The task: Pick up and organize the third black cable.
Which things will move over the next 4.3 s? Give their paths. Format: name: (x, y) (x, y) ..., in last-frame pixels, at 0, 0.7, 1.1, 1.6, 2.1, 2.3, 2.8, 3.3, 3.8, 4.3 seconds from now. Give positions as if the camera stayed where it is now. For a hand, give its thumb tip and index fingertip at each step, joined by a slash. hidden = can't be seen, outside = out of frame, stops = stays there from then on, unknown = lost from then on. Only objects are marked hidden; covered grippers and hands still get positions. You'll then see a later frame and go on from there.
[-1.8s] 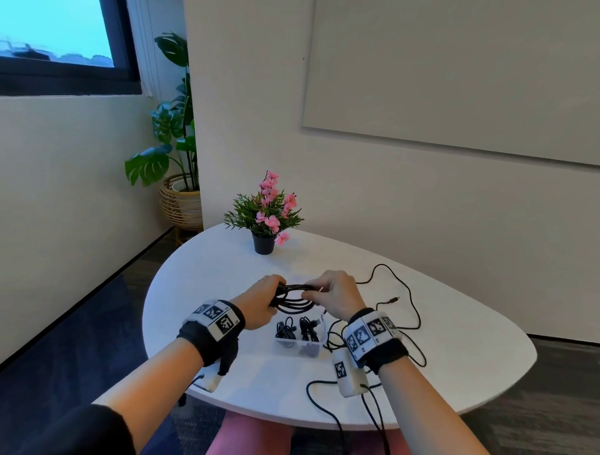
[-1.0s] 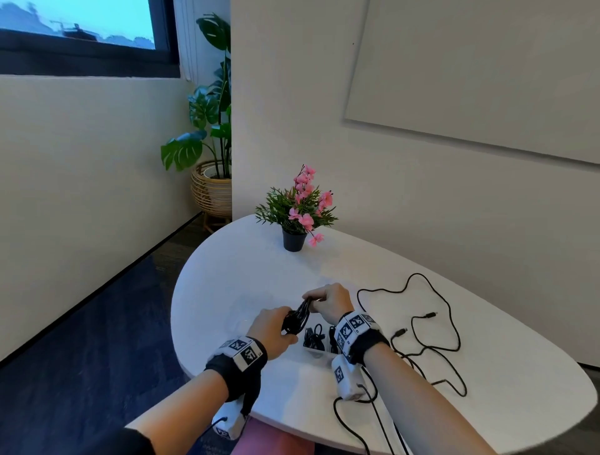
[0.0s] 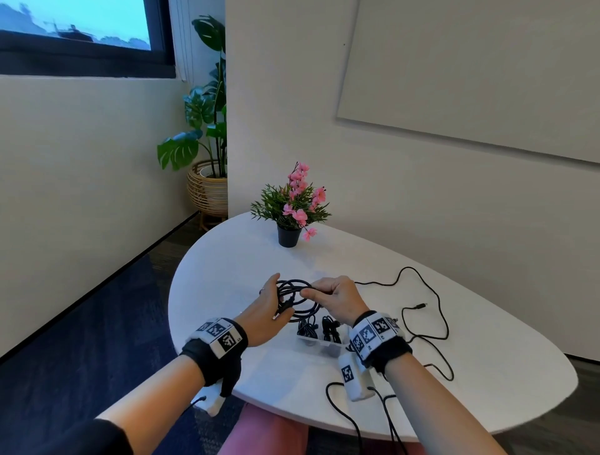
black cable: (296, 299) (315, 310) (279, 310) (275, 284) (292, 280) (288, 291) (279, 303) (282, 302) (277, 308) (276, 305)
left hand: (292, 308)/(278, 271) (290, 304)/(293, 282) (261, 311)/(270, 292) (262, 285)/(266, 275) (276, 281)/(280, 275) (276, 296)/(280, 279) (278, 313)/(287, 289) (285, 323)/(287, 310) (283, 320)/(283, 317) (278, 296)/(279, 300)
right hand: (301, 291)/(303, 293) (316, 290)/(317, 291) (294, 295)/(293, 289) (295, 280)/(295, 270) (317, 270)/(313, 270) (311, 275)/(307, 269) (289, 276)/(292, 284) (285, 299)/(291, 286) (290, 307)/(295, 292) (288, 316)/(289, 305)

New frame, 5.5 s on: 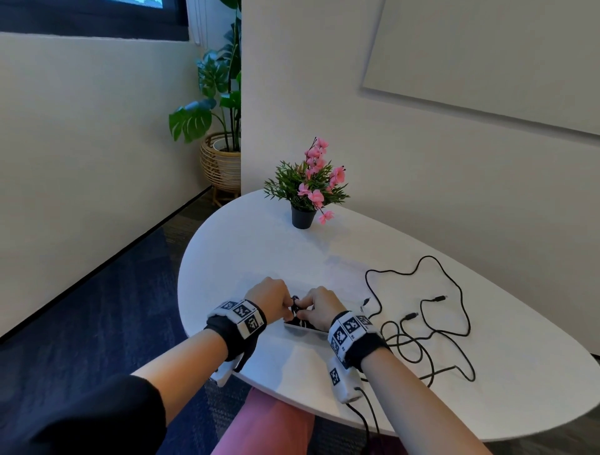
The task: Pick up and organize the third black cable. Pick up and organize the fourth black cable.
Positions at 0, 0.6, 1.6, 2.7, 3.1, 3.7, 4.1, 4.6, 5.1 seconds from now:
black cable: (294, 311) (296, 339) stops
black cable: (405, 345) (405, 345) (373, 310) (340, 292) (334, 281) (336, 278) (324, 247) (329, 245) (331, 251)
long black cable: (444, 310) (444, 310) (444, 310) (444, 310) (414, 317) (412, 299) (396, 288) (404, 293) (413, 300)
left hand: (291, 313)/(285, 312) (299, 314)/(296, 295) (340, 308)/(344, 287) (316, 242)/(318, 240) (311, 236)/(313, 237) (320, 228)/(323, 228) (291, 208)/(292, 213) (292, 214)/(294, 213) (287, 212)/(288, 210)
right hand: (298, 313)/(294, 308) (317, 301)/(317, 297) (397, 299)/(395, 311) (399, 364)/(431, 350) (427, 308)/(419, 317) (351, 325)/(356, 293) (392, 284)/(389, 278) (405, 273)/(405, 279) (408, 273)/(407, 273)

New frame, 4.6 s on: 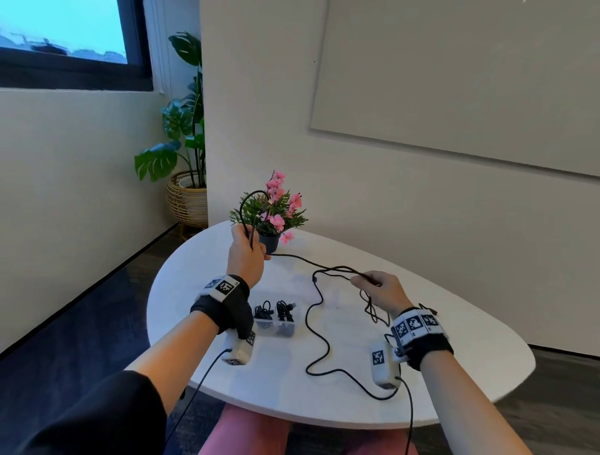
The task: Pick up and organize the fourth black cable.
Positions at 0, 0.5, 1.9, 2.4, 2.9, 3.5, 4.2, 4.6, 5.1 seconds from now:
black cable: (286, 255) (288, 261) (309, 261) (322, 257) (329, 247) (310, 247) (309, 280) (305, 256) (282, 272)
long black cable: (350, 289) (354, 290) (369, 325) stops
left hand: (253, 232)/(254, 232) (249, 232)/(250, 230) (328, 287)/(308, 271) (289, 272)/(311, 257) (291, 247)/(295, 266) (296, 213)/(301, 217) (308, 282)/(293, 285) (295, 261)/(299, 279) (261, 226)/(273, 236)
right hand: (353, 276)/(355, 282) (355, 276)/(355, 276) (327, 257)/(321, 245) (345, 254)/(339, 255) (369, 243)/(362, 240) (323, 275)/(312, 274) (313, 283)/(306, 279) (324, 277)/(325, 283) (304, 301)/(292, 299)

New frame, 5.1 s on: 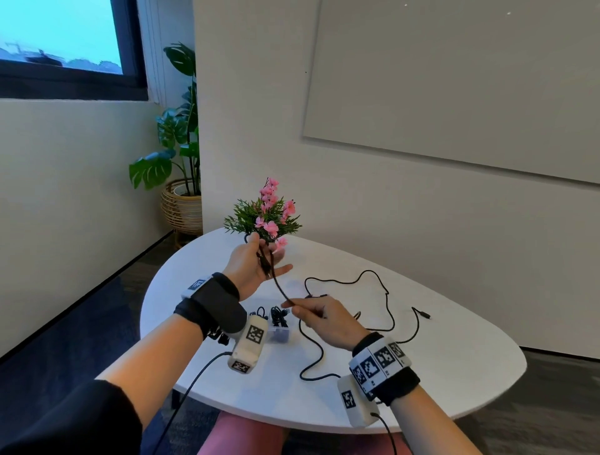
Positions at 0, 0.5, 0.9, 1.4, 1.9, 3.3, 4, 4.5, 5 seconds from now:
black cable: (275, 277) (276, 274) (277, 270) (298, 305) (281, 262) (264, 275) (240, 260) (137, 223) (253, 245)
long black cable: (356, 314) (356, 314) (356, 314) (356, 314) (356, 314) (356, 314) (348, 321) (367, 333) (345, 335)
left hand: (254, 232)/(266, 242) (276, 241)/(290, 252) (272, 229)/(288, 233) (305, 275)/(304, 315) (270, 246)/(294, 255) (255, 248)/(273, 260) (214, 217)/(225, 230) (131, 210)/(143, 222) (254, 219)/(266, 239)
right hand: (297, 306)/(285, 304) (298, 303)/(291, 302) (299, 293)/(292, 303) (303, 292)/(313, 294) (331, 276)/(321, 278) (304, 322)/(300, 334) (359, 296)/(349, 305) (427, 316)/(429, 326) (359, 277)/(361, 270)

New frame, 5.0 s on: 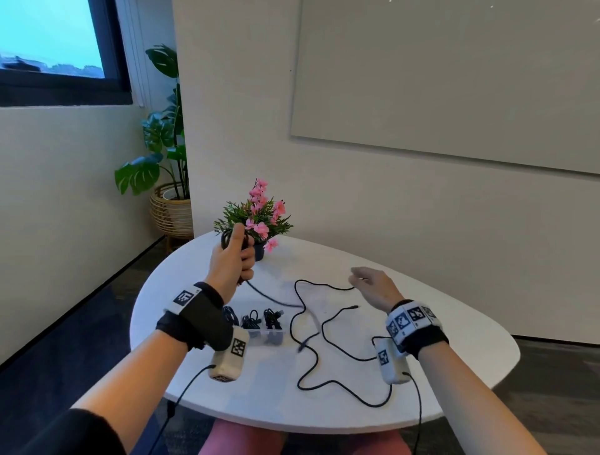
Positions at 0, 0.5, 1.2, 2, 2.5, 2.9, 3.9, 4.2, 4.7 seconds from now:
black cable: (240, 249) (275, 293) (277, 277) (287, 289) (302, 307) (295, 310) (228, 294) (212, 296) (196, 306)
left hand: (240, 222)/(253, 242) (281, 244)/(276, 275) (278, 254)/(297, 263) (273, 255)/(288, 294) (321, 294)/(316, 326) (313, 293)/(322, 299) (223, 302)/(228, 304) (207, 304)/(210, 301) (197, 316)/(197, 311)
right hand: (350, 275)/(352, 268) (290, 290)/(282, 292) (317, 274)/(314, 280) (284, 318)/(274, 314) (297, 286)/(295, 284) (308, 285)/(296, 292) (242, 284)/(237, 286) (223, 287)/(219, 287) (202, 295)/(198, 294)

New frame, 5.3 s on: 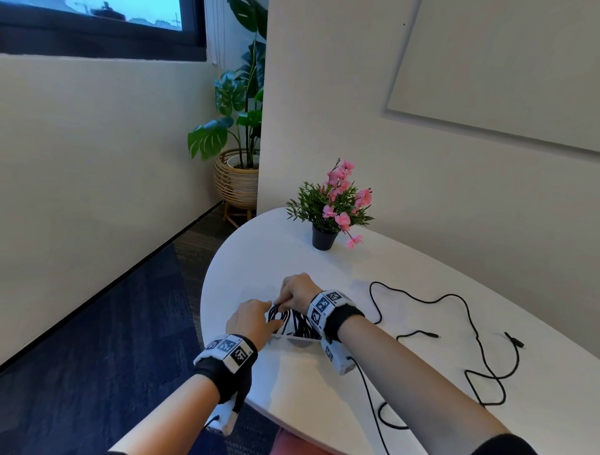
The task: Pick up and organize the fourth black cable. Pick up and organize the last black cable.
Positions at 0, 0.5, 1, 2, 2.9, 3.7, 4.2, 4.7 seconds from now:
black cable: (275, 314) (280, 320) (284, 323) (290, 325) (289, 333) stops
long black cable: (472, 338) (472, 338) (472, 338) (472, 338) (456, 348) (426, 330) (437, 335) (419, 333)
left hand: (280, 316)/(270, 303) (266, 311)/(265, 310) (272, 321)/(270, 311) (283, 310)/(276, 309) (392, 394)/(397, 384) (368, 332)/(367, 330) (365, 324)/(361, 327) (417, 327)/(395, 288)
right hand: (279, 309)/(277, 301) (295, 325)/(294, 309) (296, 324)/(296, 314) (302, 318)/(301, 311) (416, 405)/(411, 395) (507, 365)/(493, 370) (575, 362)/(561, 356) (495, 313)/(481, 307)

